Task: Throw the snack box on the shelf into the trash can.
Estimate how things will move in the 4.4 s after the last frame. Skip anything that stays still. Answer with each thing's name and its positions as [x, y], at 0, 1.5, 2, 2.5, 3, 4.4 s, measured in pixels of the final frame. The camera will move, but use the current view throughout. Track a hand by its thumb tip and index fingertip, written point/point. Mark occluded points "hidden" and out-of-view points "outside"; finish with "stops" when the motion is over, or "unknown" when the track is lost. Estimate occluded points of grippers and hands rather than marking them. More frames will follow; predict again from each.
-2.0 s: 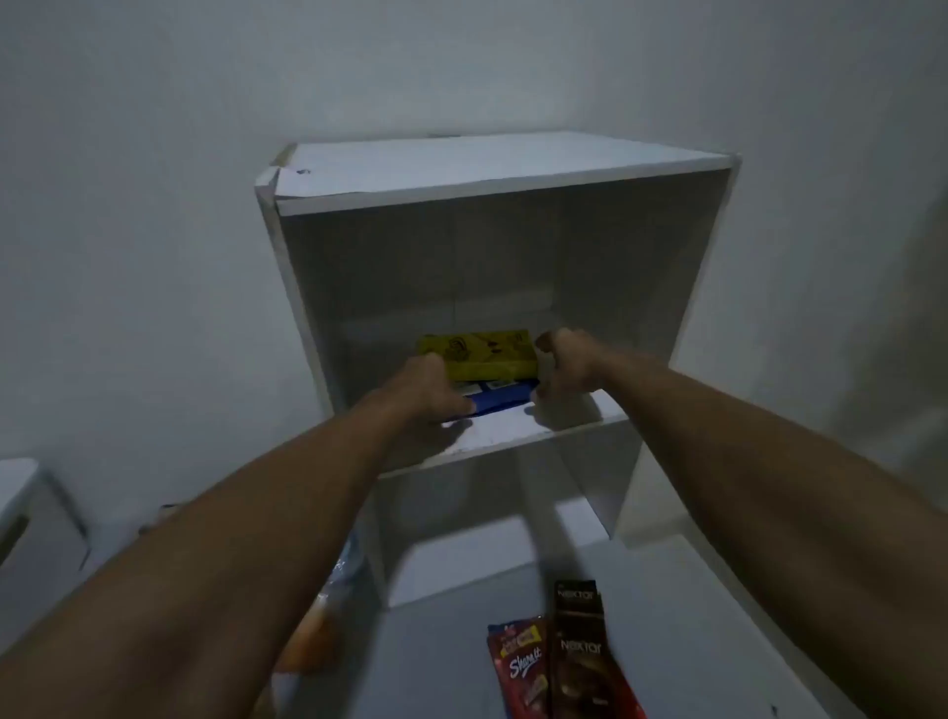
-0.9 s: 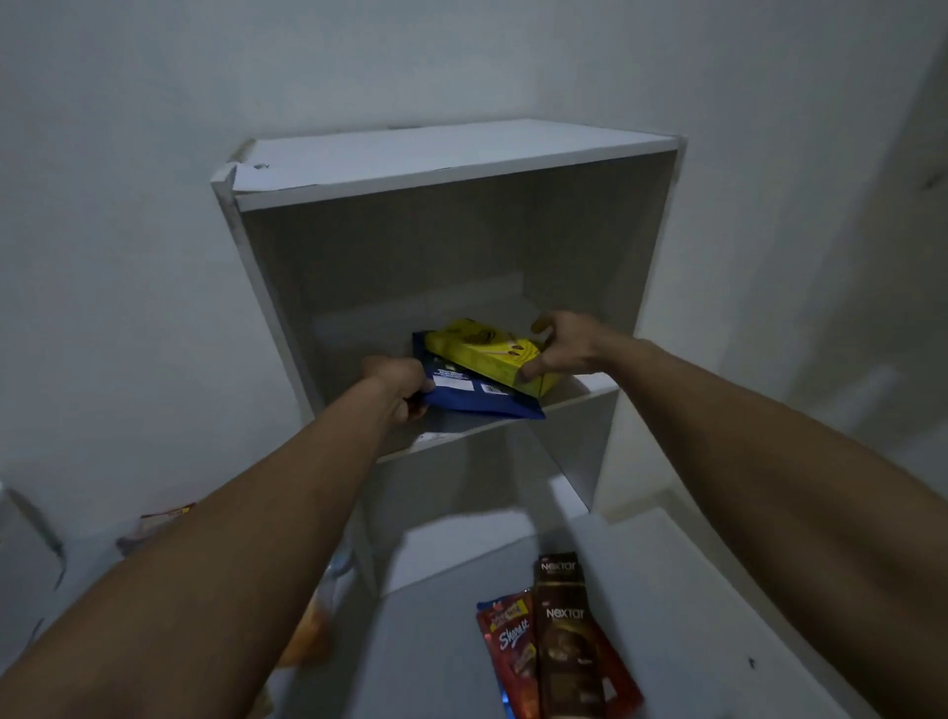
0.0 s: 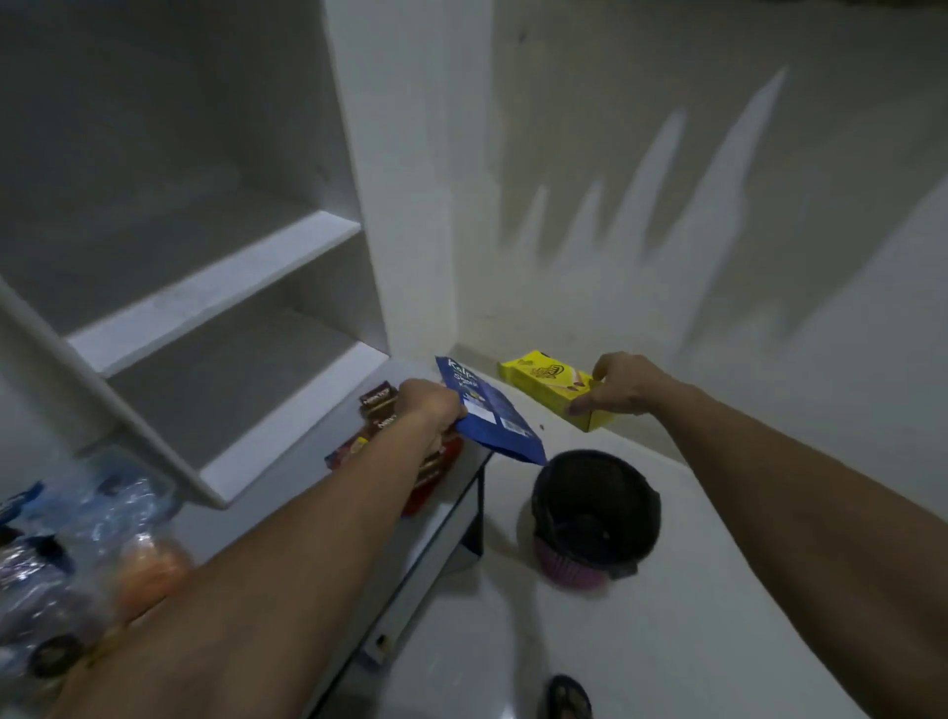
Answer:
yellow snack box: [551, 385] [597, 532] stops
blue snack pouch: [490, 411] [577, 514] stops
brown Nextar box: [384, 408] [384, 408] [384, 408] [384, 408] [401, 426] [637, 469]
red snack pouch: [427, 477] [427, 477] [427, 477] [427, 477] [372, 473] [582, 485]
left hand: [464, 415]/[455, 404] [578, 488]/[554, 481] [552, 425]/[534, 422] [380, 444]/[376, 444] [377, 471]/[367, 473] [589, 473]/[590, 469]
right hand: [566, 407]/[597, 387] [614, 487]/[636, 497] [574, 431]/[592, 433] [427, 432]/[445, 414] [394, 466]/[419, 424] [635, 493]/[644, 471]

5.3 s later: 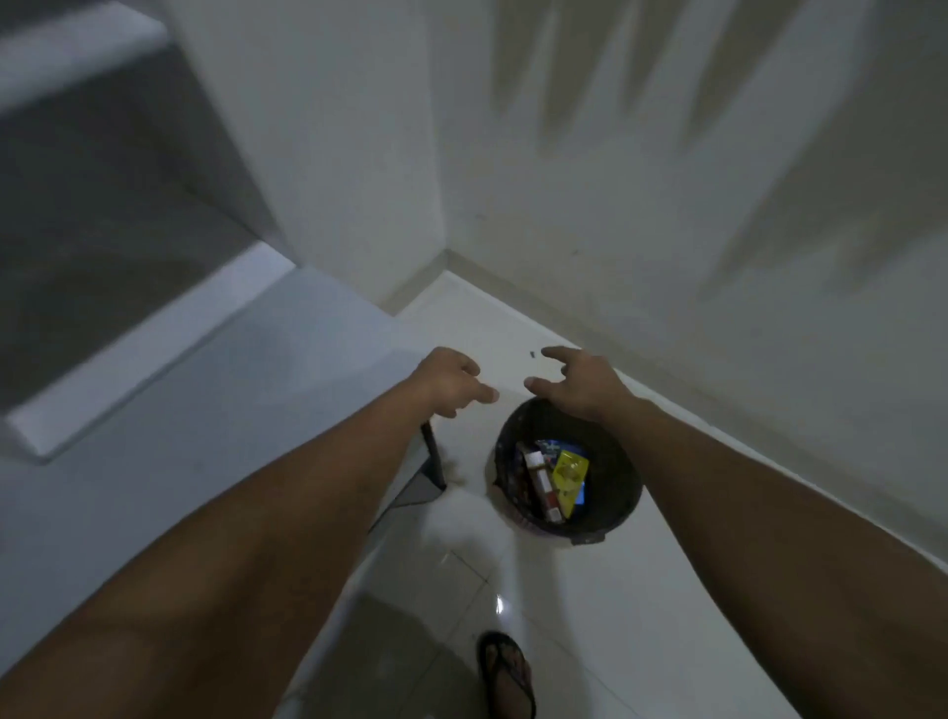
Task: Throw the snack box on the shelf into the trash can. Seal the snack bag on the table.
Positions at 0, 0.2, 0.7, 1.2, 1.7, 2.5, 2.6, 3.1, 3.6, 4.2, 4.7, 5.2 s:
left hand: [501, 393]/[477, 374] [369, 390]/[350, 363] outside outside outside outside outside outside outside outside outside outside
right hand: [523, 382]/[543, 354] [403, 373]/[428, 331] outside outside outside outside outside outside outside outside outside outside

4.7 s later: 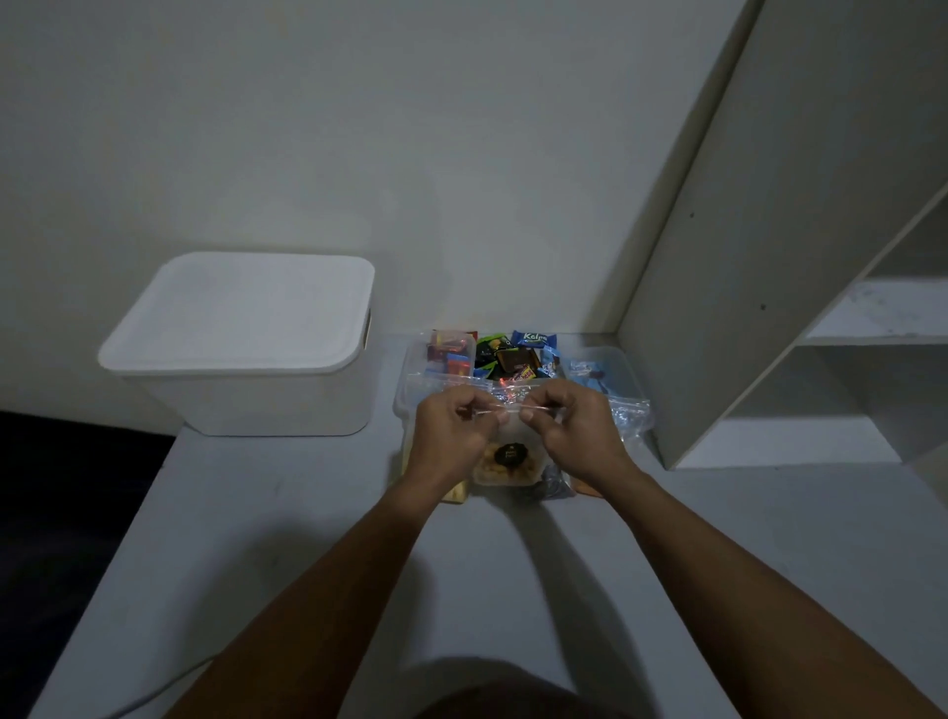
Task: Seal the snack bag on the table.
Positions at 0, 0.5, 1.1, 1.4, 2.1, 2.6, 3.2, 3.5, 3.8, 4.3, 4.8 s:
zip bag of golden snacks with black label: [511, 451] [506, 456] [494, 452] [484, 452] [458, 452] [403, 466] [314, 447] [320, 442] stops
zip bag of yellow sticks: [410, 452] [410, 452] [410, 452] [410, 452] [410, 452] [410, 452] [410, 452] [410, 452] [410, 452] [427, 485] [438, 482]
left hand: [499, 411]/[499, 403] [493, 416]/[497, 410] [481, 411]/[481, 406] [462, 419]/[454, 410] [441, 415]/[439, 415] [382, 429]/[384, 426] [296, 435]/[303, 432] [310, 434]/[286, 440] [344, 442]/[334, 458] [425, 446]/[421, 449] [435, 473]/[421, 480]
right hand: [524, 410]/[527, 418] [511, 415]/[514, 418] [518, 418]/[521, 416] [521, 420]/[525, 419] [486, 432]/[484, 424] [434, 418]/[434, 438] [364, 411]/[354, 408] [408, 392]/[400, 377] [454, 413]/[467, 376] [474, 430]/[471, 414] [472, 441]/[474, 431]

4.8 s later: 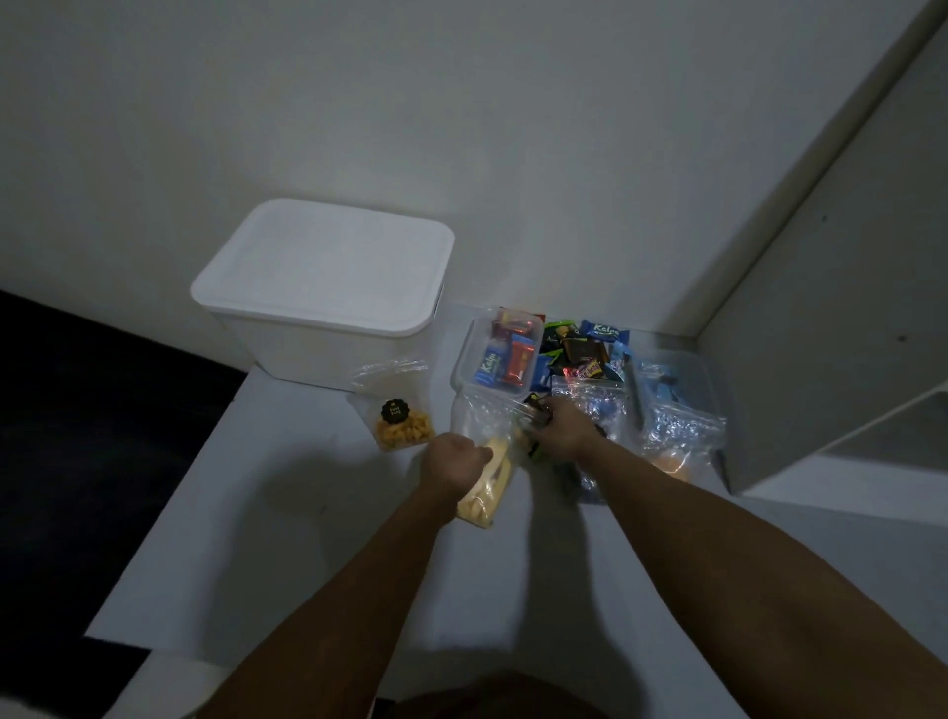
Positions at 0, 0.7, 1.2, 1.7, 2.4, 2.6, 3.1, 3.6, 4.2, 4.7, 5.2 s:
zip bag of yellow sticks: [490, 464] [475, 454] [484, 462] [485, 460] [477, 443] [489, 431] [492, 423] [493, 432] [492, 435] [490, 425] [484, 412]
left hand: [488, 454]/[475, 460] [465, 410]/[464, 434] [472, 432]/[470, 444] [472, 430]/[471, 437] [453, 395]/[454, 391] [471, 389]/[468, 380] [491, 373]/[489, 366] stops
right hand: [529, 428]/[532, 418] [511, 437]/[514, 427] [491, 446]/[499, 455] [502, 429]/[498, 434] [507, 410]/[518, 413] [521, 392]/[531, 399] [518, 382]/[529, 388] [511, 376]/[529, 384] [511, 370]/[517, 374] [502, 372]/[506, 371] [518, 370]/[523, 366]

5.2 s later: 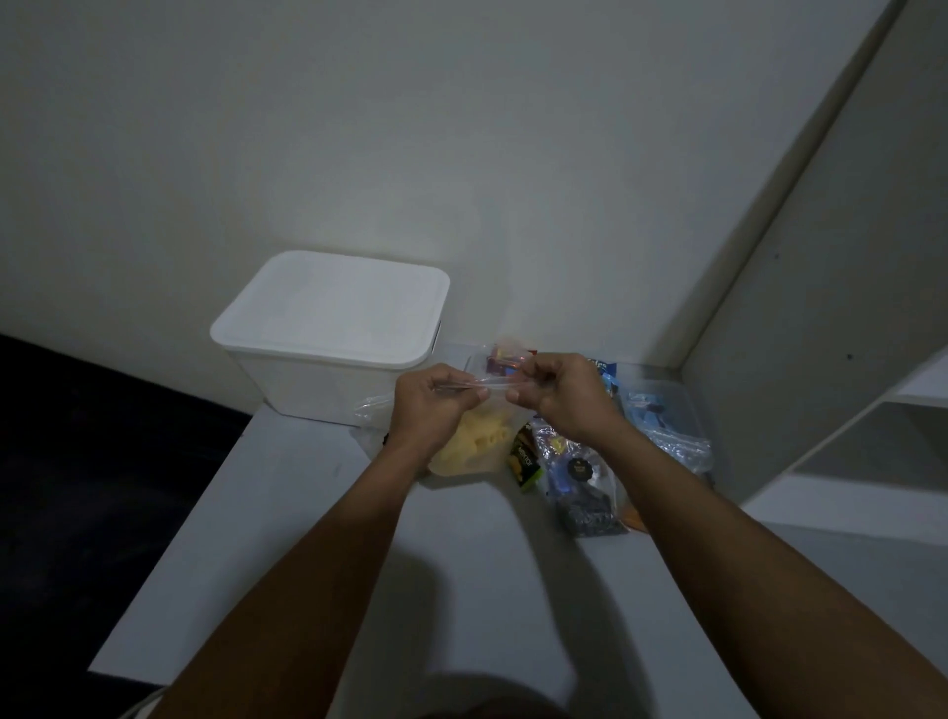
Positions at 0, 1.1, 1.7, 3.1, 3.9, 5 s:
zip bag of yellow sticks: [480, 436] [472, 434] [472, 440] [424, 436] [413, 456] [413, 456]
zip bag of dark snacks with black label: [581, 479] [581, 479] [581, 479] [568, 468] [581, 463] [555, 469]
left hand: [486, 392]/[481, 383] [441, 382]/[432, 415] [447, 418]/[452, 419] [444, 443]/[430, 430] [560, 455]/[566, 442] [531, 424]/[528, 417]
right hand: [509, 394]/[514, 390] [509, 406]/[515, 405] [500, 421]/[501, 428] [537, 428]/[542, 424] [597, 458]/[593, 458] [579, 430]/[580, 428]

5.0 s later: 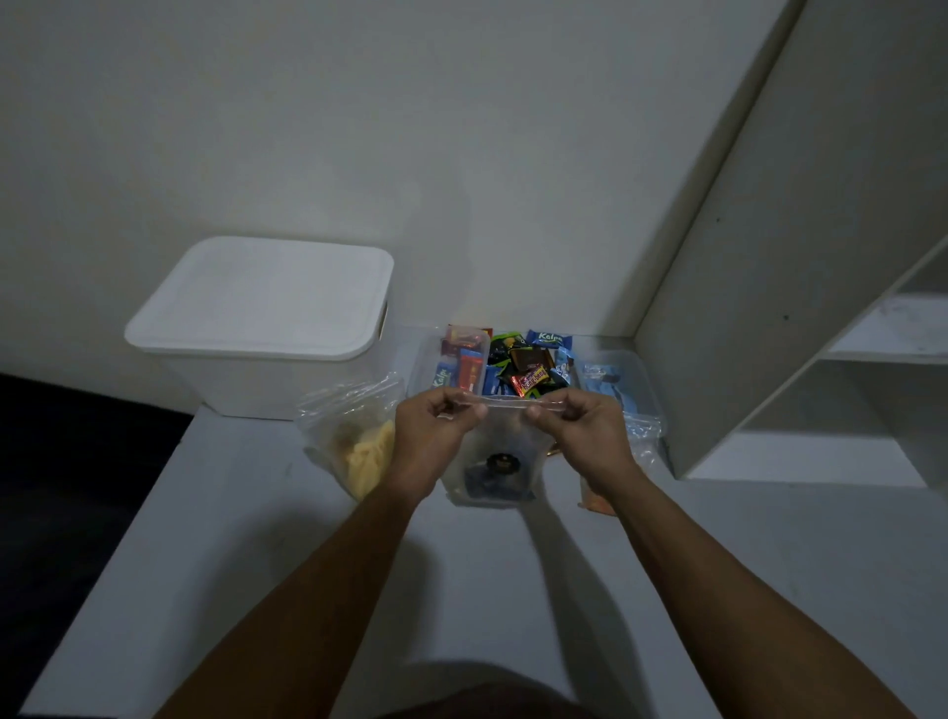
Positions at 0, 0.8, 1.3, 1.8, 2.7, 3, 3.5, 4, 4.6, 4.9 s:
zip bag of dark snacks with black label: [499, 457] [493, 457] [483, 451] [473, 445] [480, 436] [477, 444] [454, 471] [403, 473] [397, 478] [397, 478]
zip bag of orange chips: [610, 486] [610, 486] [610, 486] [610, 486] [610, 486] [610, 486] [610, 486] [610, 486] [610, 486] [627, 473]
left hand: [480, 408]/[478, 401] [490, 404]/[487, 401] [479, 399]/[479, 396] [475, 399]/[471, 392] [458, 395]/[462, 402] [457, 402]/[465, 408] [417, 457]/[423, 450] [364, 471]/[363, 468] [457, 414]/[430, 378] [561, 443]/[554, 429]
right hand: [529, 411]/[530, 409] [513, 410]/[512, 412] [491, 406]/[493, 408] [512, 404]/[510, 396] [501, 406]/[500, 399] [501, 406]/[494, 413] [469, 414]/[468, 426] [421, 415]/[418, 419] [521, 415]/[521, 415] [620, 439]/[618, 443]

